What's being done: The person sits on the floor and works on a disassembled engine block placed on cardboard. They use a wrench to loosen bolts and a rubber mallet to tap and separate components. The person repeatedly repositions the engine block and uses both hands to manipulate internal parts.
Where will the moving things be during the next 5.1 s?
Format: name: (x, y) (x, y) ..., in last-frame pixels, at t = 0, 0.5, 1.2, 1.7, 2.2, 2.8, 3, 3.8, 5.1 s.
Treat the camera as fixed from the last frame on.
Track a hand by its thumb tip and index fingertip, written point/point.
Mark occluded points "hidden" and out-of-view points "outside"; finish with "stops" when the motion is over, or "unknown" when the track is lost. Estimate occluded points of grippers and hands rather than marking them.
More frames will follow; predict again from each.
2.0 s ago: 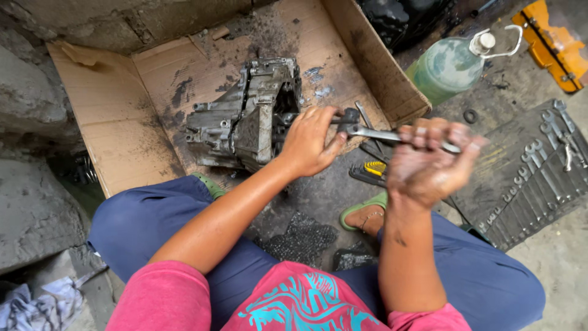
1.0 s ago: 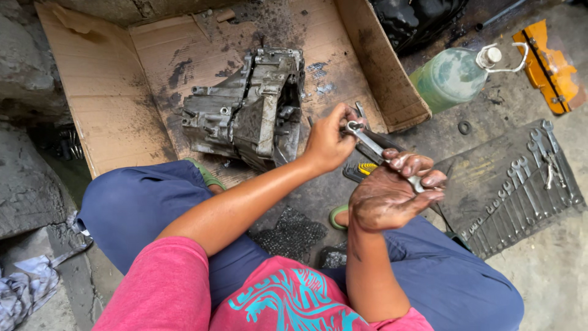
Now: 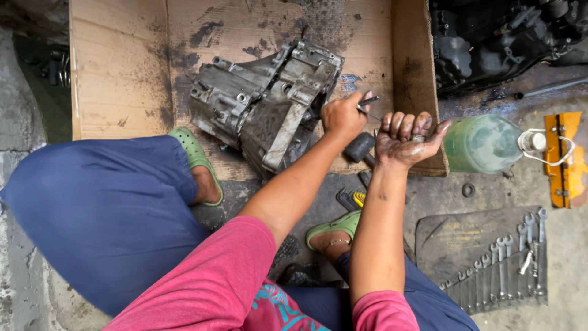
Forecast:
silver combination wrench: (404, 138) (375, 114) (370, 106) (419, 130) (337, 167) (356, 127) (354, 129) (385, 141) (344, 150)
black L-shaped hex key: (365, 102) (352, 107) (351, 93) (333, 111) (329, 132) (333, 115) (328, 112) (343, 120) (336, 112)
left hand: (368, 104)/(360, 103) (361, 115)/(360, 107) (356, 107)/(349, 91) (345, 104)/(337, 103) (316, 97)/(324, 101) (321, 100)/(317, 101) (330, 126)/(328, 112) (336, 132)/(341, 105) (347, 141)/(347, 135)
right hand: (454, 125)/(418, 135) (424, 107)/(400, 106) (421, 108)/(403, 110) (474, 134)/(453, 137) (336, 135)/(331, 139) (347, 113)/(347, 127) (349, 110)/(349, 121) (417, 129)/(412, 131) (339, 152)/(332, 148)

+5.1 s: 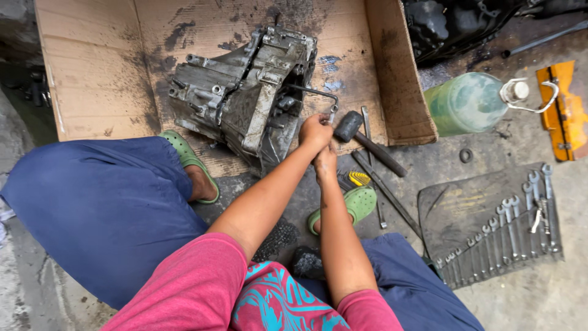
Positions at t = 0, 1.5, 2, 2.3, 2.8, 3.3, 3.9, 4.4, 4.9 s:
silver combination wrench: (328, 129) (328, 134) (327, 129) (325, 134) (323, 137) (324, 137) (318, 131) (319, 140) (320, 150)
black L-shaped hex key: (315, 92) (317, 99) (312, 99) (312, 103) (312, 106) (311, 109) (309, 101) (308, 110) (308, 107)
left hand: (330, 119)/(329, 114) (330, 106)/(330, 101) (330, 102)/(327, 106) (330, 105)/(327, 110) (327, 108)/(324, 112) (325, 109)/(323, 112) (321, 103)/(319, 102) (333, 109)/(318, 113) (317, 115)/(316, 114)
right hand: (323, 131)/(317, 129) (330, 116)/(317, 135) (331, 120)/(320, 140) (329, 124)/(318, 147) (325, 128)/(313, 150) (329, 124)/(316, 139) (320, 122)/(304, 143) (310, 133)/(305, 141) (318, 147)/(312, 156)

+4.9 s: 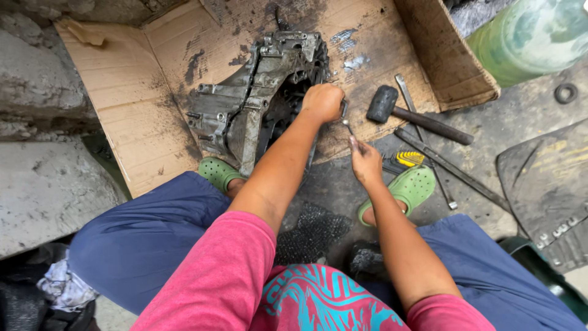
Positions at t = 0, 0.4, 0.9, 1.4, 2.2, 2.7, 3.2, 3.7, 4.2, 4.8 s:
silver combination wrench: (354, 140) (344, 140) (345, 143) (367, 121) (355, 118) (352, 117) (352, 120) (370, 116) (406, 137) (341, 158)
left hand: (339, 104)/(339, 103) (342, 96)/(341, 97) (341, 96)/(342, 98) (346, 93)/(346, 97) (353, 93)/(343, 99) (358, 89)/(346, 100) (355, 88)/(344, 98) (354, 86)/(342, 96) (347, 96)/(334, 104) (342, 96)/(328, 105)
right hand: (350, 137)/(348, 147) (352, 135)/(344, 156) (348, 144)/(339, 148) (362, 115)/(352, 119) (342, 110)/(349, 115) (348, 105)/(349, 112) (341, 107)/(342, 109) (365, 111)/(371, 118) (403, 122)/(401, 134) (383, 138)/(396, 120)

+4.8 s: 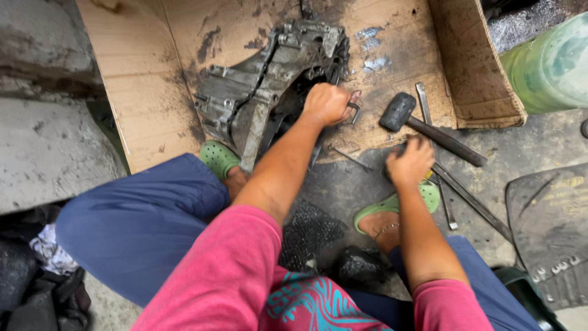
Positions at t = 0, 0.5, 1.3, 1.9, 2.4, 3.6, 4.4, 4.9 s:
grey metal engine block (gearbox housing): (270, 92) (270, 92) (270, 92) (270, 92) (270, 92) (270, 92) (288, 111) (293, 114)
black L-shaped hex key: (340, 102) (339, 101) (344, 95) (342, 98) (344, 94) (342, 91) (386, 96) hidden
black rubber mallet: (416, 124) (413, 121) (413, 128) (396, 129) (400, 127) (335, 140) hidden hidden
left hand: (359, 97)/(344, 104) (359, 95)/(344, 101) (364, 88)/(349, 95) (361, 87)/(346, 99) (362, 82)/(346, 96) (362, 109)/(357, 85) (248, 86)/(238, 73) (244, 87)/(241, 77)
right hand: (394, 146)/(411, 130) (404, 125)/(418, 124) (422, 131)/(395, 141) (405, 128)/(385, 144) (418, 130)/(392, 146) (364, 82)/(361, 89) (387, 97)/(389, 101) (399, 114)/(400, 108)

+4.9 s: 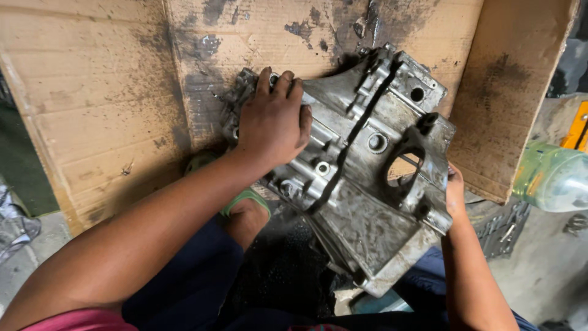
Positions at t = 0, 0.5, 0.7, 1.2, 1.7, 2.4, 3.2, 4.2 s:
grey metal engine block (gearbox housing): (349, 156) (356, 162) (356, 163) (343, 160) (337, 140) (328, 137) (331, 136) (319, 134)
black L-shaped hex key: hidden hidden hidden hidden (408, 157) (407, 156) (410, 155) (378, 144)
left hand: (305, 109)/(294, 83) (304, 125)/(310, 92) (304, 126)/(310, 92) (289, 112)/(298, 89) (286, 101)/(289, 76) (237, 87)/(225, 67) (235, 91)/(216, 68) (212, 69)/(216, 48)
right hand: (426, 168)/(425, 160) (436, 170)/(437, 167) (437, 173)/(437, 171) (416, 175)/(418, 169) (396, 154)/(405, 172) (395, 149)/(405, 168) (398, 148)/(407, 164) (386, 145)/(397, 162)

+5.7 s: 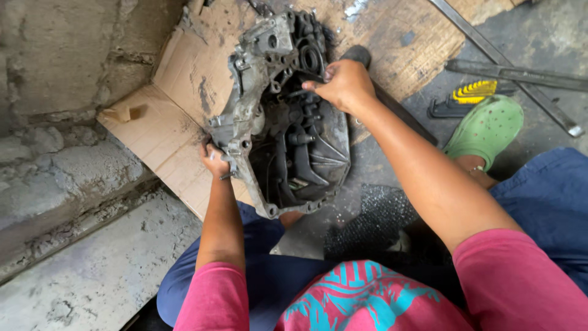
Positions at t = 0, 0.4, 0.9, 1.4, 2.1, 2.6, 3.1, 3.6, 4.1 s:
grey metal engine block (gearbox housing): (280, 112) (282, 115) (274, 113) (268, 112) stops
black L-shaped hex key: (314, 78) (309, 93) (313, 85) (364, 75) (331, 72) (317, 75) stops
left hand: (206, 134)/(207, 122) (206, 136)/(206, 122) (208, 137)/(207, 127) (192, 129)/(189, 123) (275, 124)/(241, 111) (268, 133)/(237, 117) stops
right hand: (303, 88)/(334, 87) (303, 91)/(324, 87) (313, 77)/(345, 84) (370, 72)/(361, 66) (359, 6)/(351, 44) (361, 27)/(345, 59) (361, 22)/(346, 56) (367, 25)/(342, 47) (357, 29)/(338, 54)

